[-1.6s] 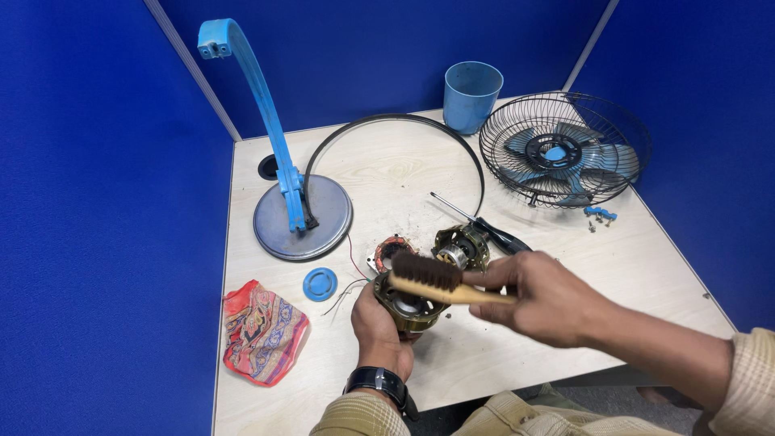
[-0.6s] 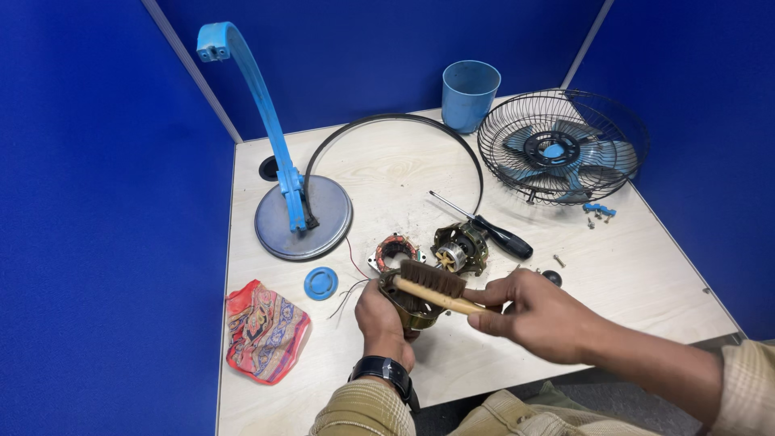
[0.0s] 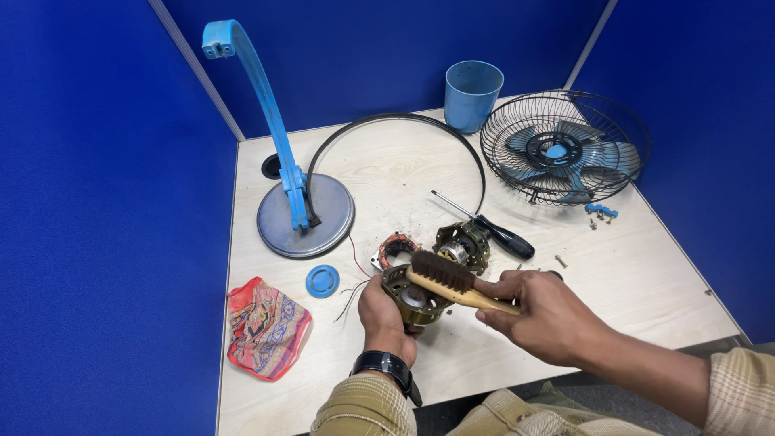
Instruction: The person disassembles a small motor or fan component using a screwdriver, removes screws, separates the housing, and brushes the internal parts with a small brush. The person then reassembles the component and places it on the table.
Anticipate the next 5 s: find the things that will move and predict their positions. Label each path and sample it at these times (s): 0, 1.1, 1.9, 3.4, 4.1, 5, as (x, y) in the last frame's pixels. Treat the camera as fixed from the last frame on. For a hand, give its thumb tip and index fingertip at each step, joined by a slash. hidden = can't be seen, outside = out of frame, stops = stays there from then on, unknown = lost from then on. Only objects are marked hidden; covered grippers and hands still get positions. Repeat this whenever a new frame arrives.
wooden brush with dark bristles: (466, 292) (450, 293) (462, 289) (466, 294) (444, 294) (466, 296)
brass-colored motor end housing: (415, 299) (401, 302) (410, 303) (400, 294) (404, 300) (397, 291)
left hand: (377, 277)/(396, 273) (371, 272)/(392, 275) (379, 279)/(402, 276) (361, 265)/(387, 267) (372, 258)/(401, 264) (363, 259)/(384, 266)
right hand: (473, 316)/(477, 293) (458, 314)/(457, 287) (473, 311)/(475, 291) (466, 307)/(471, 289) (448, 302)/(450, 286) (468, 305)/(472, 296)

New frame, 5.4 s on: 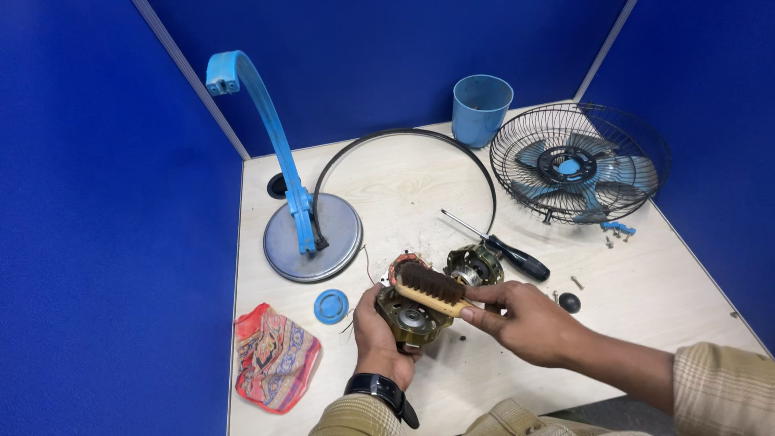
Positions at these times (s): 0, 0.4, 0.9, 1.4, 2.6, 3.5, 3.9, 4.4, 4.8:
wooden brush with dark bristles: (455, 304) (506, 285) (454, 304) (457, 296) (436, 316) (440, 307) (585, 250) (586, 257) (572, 257)
brass-colored motor end housing: (413, 320) (409, 315) (414, 322) (413, 318) (412, 327) (414, 330) (400, 326) (393, 342) (396, 344)
left hand: (372, 290)/(396, 288) (371, 285)/(394, 289) (379, 279)/(403, 281) (379, 278)/(401, 281) (366, 303)/(395, 297) (372, 298)/(392, 296) (366, 300)/(394, 300) (366, 307)/(398, 309) (371, 317)/(389, 304)
right hand: (456, 313)/(462, 295) (505, 292)/(505, 279) (470, 326)/(436, 298) (479, 318)/(444, 291) (438, 327)/(420, 306) (450, 321)/(431, 293) (581, 267)/(586, 232) (596, 272)/(600, 247) (454, 287)/(444, 231)

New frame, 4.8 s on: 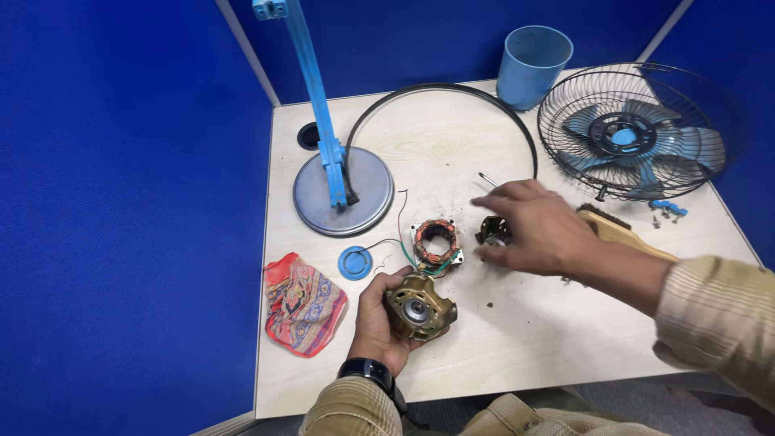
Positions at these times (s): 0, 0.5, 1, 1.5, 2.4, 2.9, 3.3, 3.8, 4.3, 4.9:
brass-colored motor end housing: (419, 308) (417, 297) (449, 241) (475, 233) (493, 234) (488, 239) (487, 265) (474, 255) (482, 244) (470, 261)
copper-wound motor stator with wires: (436, 243) (443, 233) (496, 172) (512, 171) (557, 168) (541, 188) (505, 215) (508, 213) (491, 238) (487, 246)
left hand: (396, 278)/(414, 268) (396, 262)/(412, 254) (422, 198)/(440, 207) (440, 175)/(457, 188) (458, 176)/(472, 190) (437, 182)/(454, 200) (429, 190)/(463, 193) (435, 169)/(464, 164) (444, 214)/(465, 220) (451, 247)/(448, 215)
right hand: (483, 256)/(478, 198) (454, 267)/(451, 210) (496, 215)/(505, 128) (523, 221)/(491, 137) (546, 210)/(533, 133) (544, 237)/(486, 181) (545, 271)/(482, 204) (528, 187)/(483, 189) (501, 231)/(496, 207) (508, 231)/(491, 220)

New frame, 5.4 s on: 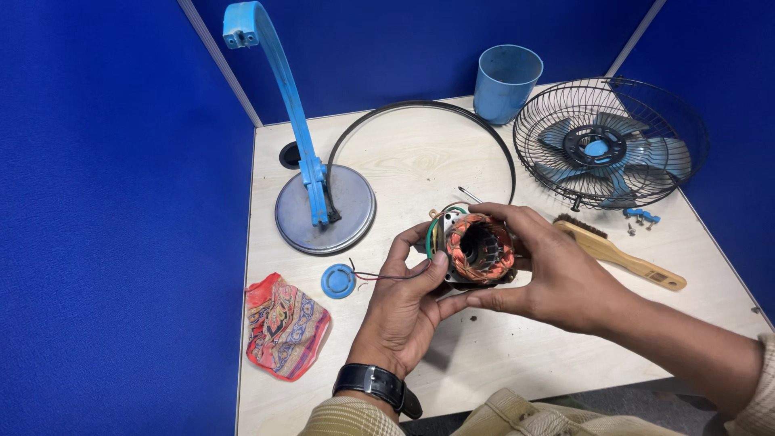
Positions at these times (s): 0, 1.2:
copper-wound motor stator with wires: (477, 248) (442, 266)
left hand: (442, 253)/(438, 226) (419, 259)/(412, 257)
right hand: (472, 305)/(476, 210) (447, 302)/(445, 224)

